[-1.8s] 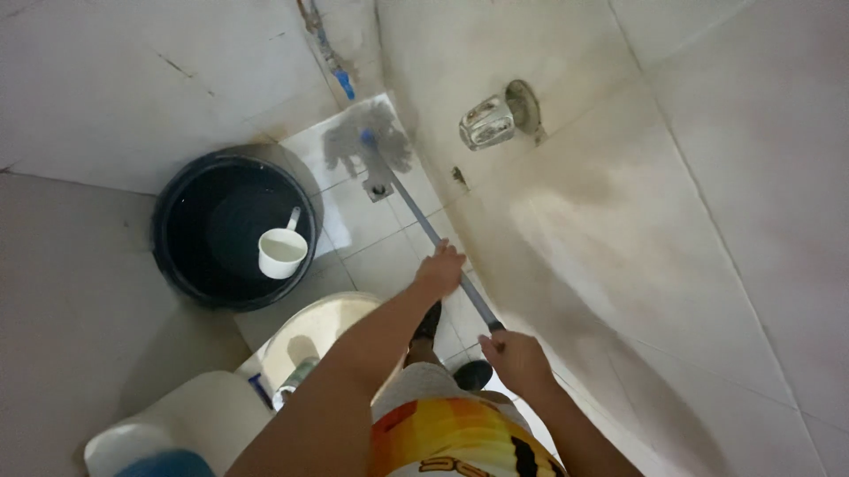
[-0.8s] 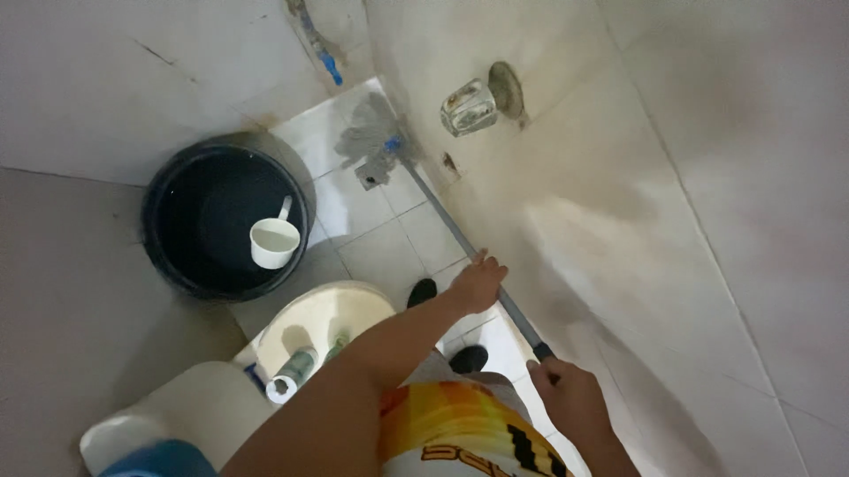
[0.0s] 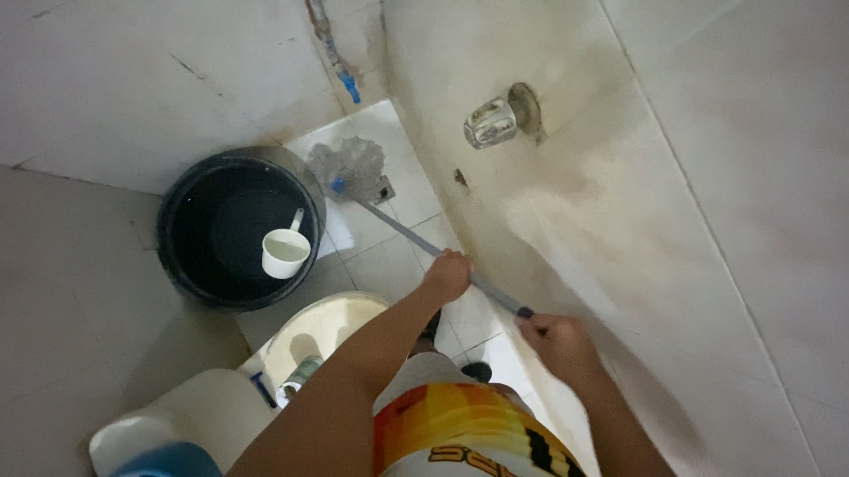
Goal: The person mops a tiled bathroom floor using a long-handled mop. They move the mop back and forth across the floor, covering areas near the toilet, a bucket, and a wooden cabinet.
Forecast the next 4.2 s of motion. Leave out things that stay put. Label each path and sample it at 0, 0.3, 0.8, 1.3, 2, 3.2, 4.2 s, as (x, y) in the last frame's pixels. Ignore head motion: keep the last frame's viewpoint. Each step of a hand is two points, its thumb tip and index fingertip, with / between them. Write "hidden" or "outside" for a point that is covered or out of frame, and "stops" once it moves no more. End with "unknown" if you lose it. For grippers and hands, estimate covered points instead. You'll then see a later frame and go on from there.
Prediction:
long-handled grey string mop: (414, 238) (448, 227) (407, 243) (447, 220) (394, 244) (388, 233) (394, 248)
left hand: (461, 279)/(461, 273) (491, 270)/(485, 271) (453, 289)/(454, 281) (490, 272)/(490, 258) (449, 283)/(442, 278) (432, 278)/(430, 274) (430, 294)/(435, 275)
right hand: (521, 328)/(528, 339) (525, 350)/(532, 361) (490, 360)/(512, 374) (528, 339)/(535, 353) (500, 335)/(512, 347) (474, 336)/(488, 348) (467, 366)/(487, 376)

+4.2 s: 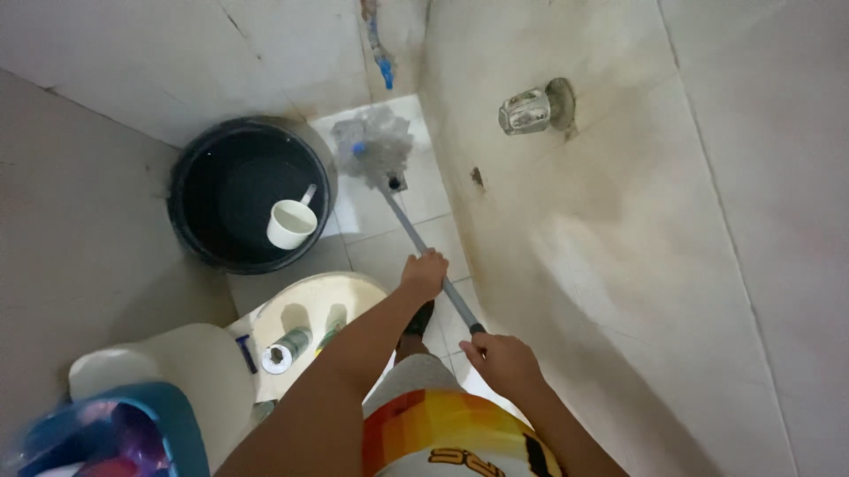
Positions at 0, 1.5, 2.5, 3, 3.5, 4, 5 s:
long-handled grey string mop: (407, 227) (467, 375) (415, 225) (425, 199) (431, 220) (452, 238) (430, 192)
left hand: (432, 280)/(439, 263) (502, 416)/(500, 404) (458, 272)/(463, 252) (446, 256)/(447, 245) (452, 277)/(452, 265) (478, 299)/(483, 276) (444, 260)/(455, 241)
right hand: (463, 347)/(480, 360) outside (499, 330)/(511, 347) (451, 325)/(464, 336) (463, 345)/(475, 358) (505, 381)/(513, 397) (470, 320)/(471, 322)

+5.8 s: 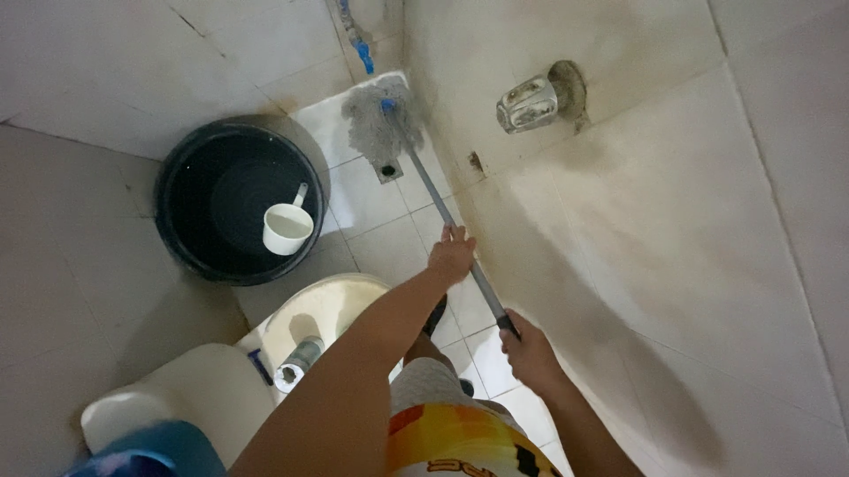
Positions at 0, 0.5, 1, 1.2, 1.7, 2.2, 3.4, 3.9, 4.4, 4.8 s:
long-handled grey string mop: (438, 201) (433, 208) (460, 239) (435, 205) (454, 233) (450, 225) (437, 197) (450, 217) (467, 240) (457, 227)
left hand: (461, 267)/(468, 243) (457, 265)/(464, 242) (493, 297)/(495, 280) (467, 258)/(470, 241) (487, 292)/(488, 284) (490, 295)/(491, 281) (483, 272)/(481, 252) (483, 277)/(485, 253) (497, 301)/(502, 278) (489, 294)/(486, 281)
right hand: (501, 333)/(502, 320) (496, 331)/(499, 315) (536, 378)/(542, 356) (503, 332)/(508, 314) (528, 373)/(534, 352) (540, 382)/(545, 363) (507, 325)/(510, 310) (517, 346)/(523, 330) (535, 379)/(543, 361) (528, 369)/(533, 351)

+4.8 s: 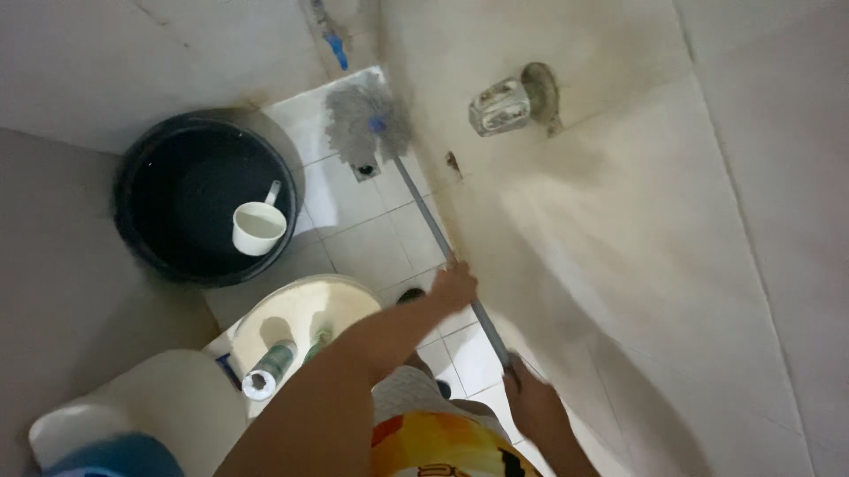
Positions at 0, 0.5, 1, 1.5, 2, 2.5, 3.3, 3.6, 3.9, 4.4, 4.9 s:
long-handled grey string mop: (434, 229) (419, 197) (426, 218) (446, 247) (396, 222) (414, 234) (421, 234) (413, 223) (409, 228) (398, 235) (432, 231)
left hand: (466, 297)/(463, 283) (456, 260)/(454, 241) (460, 279)/(464, 256) (478, 312)/(483, 297) (428, 270)/(427, 259) (449, 281)/(453, 272) (454, 276)/(453, 265) (433, 272)/(437, 262) (443, 271)/(442, 263) (419, 280)/(421, 270) (442, 280)/(447, 272)
right hand: (503, 374)/(509, 356) (494, 322)/(500, 303) (499, 351)/(503, 335) (524, 398)/(530, 377) (472, 356)/(474, 319) (499, 339)/(492, 346) (494, 328)/(482, 324) (457, 325)/(454, 320) (484, 320)/(477, 320) (442, 334)/(444, 339) (473, 340)/(472, 323)

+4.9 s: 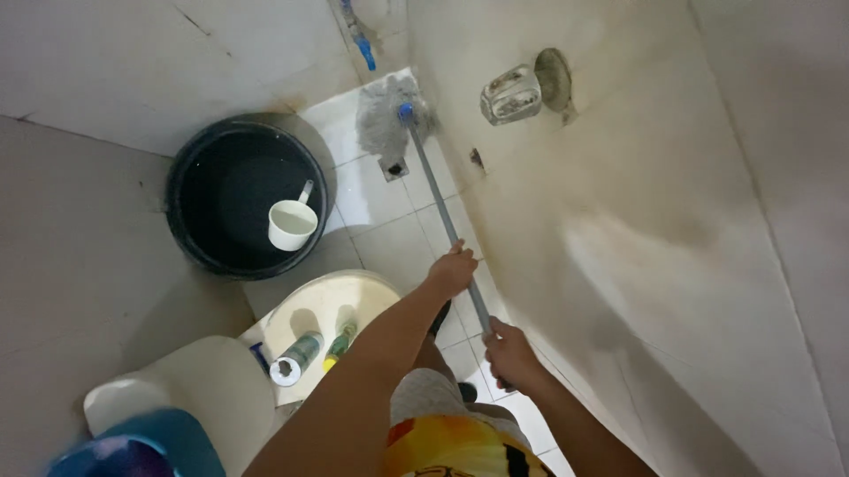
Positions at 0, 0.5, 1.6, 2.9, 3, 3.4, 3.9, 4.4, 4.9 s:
long-handled grey string mop: (450, 228) (442, 234) (429, 233) (445, 238) (438, 243) (424, 249) (434, 298) (410, 350) (375, 419)
left hand: (460, 277)/(465, 269) (467, 277)/(468, 266) (444, 284)/(447, 275) (455, 296)/(460, 283) (453, 298)/(455, 287) (453, 293)/(453, 275) (483, 356)/(489, 359) (439, 419)/(450, 426) outside
right hand: (488, 337)/(488, 319) (507, 329)/(497, 319) (464, 341)/(467, 319) (477, 357)/(480, 330) (479, 360)/(481, 333) (489, 353)/(483, 336) (487, 377)/(480, 384) (483, 460)/(470, 445) outside

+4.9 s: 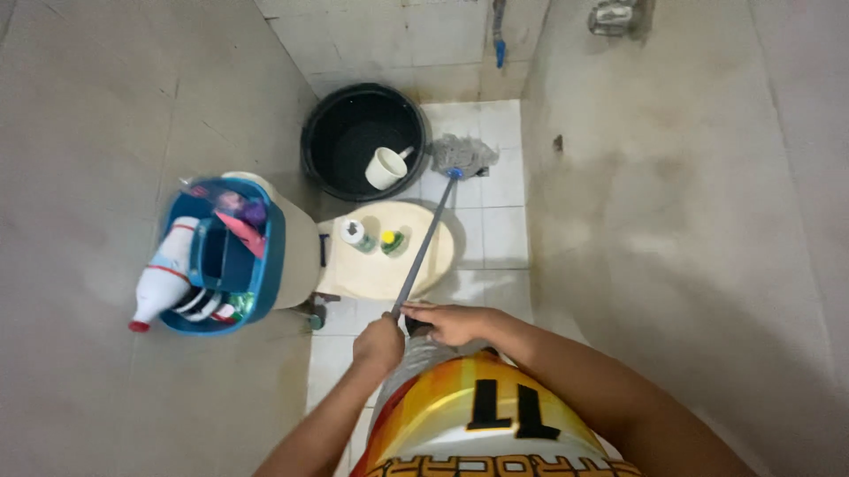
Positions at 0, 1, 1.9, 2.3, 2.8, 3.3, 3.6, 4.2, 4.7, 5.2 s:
long-handled grey string mop: (427, 240) (440, 158) (441, 174) (450, 164) (459, 151) (460, 135) (453, 150) (460, 143) (466, 127) (462, 136)
left hand: (393, 329)/(389, 328) (407, 259)/(400, 251) (410, 273)/(403, 259) (424, 265)/(413, 256) (445, 239)/(431, 227) (448, 226)/(435, 194) (428, 248)/(420, 226) (449, 241)/(434, 226) (442, 213)/(439, 197) (454, 238)/(436, 199)
right hand: (430, 338)/(399, 309) (421, 254)/(403, 228) (423, 264)/(414, 266) (433, 251)/(426, 252) (441, 246)/(432, 238) (448, 208)/(437, 200) (440, 228)/(430, 221) (444, 224)/(431, 217) (453, 201)/(443, 196) (450, 213)/(440, 212)

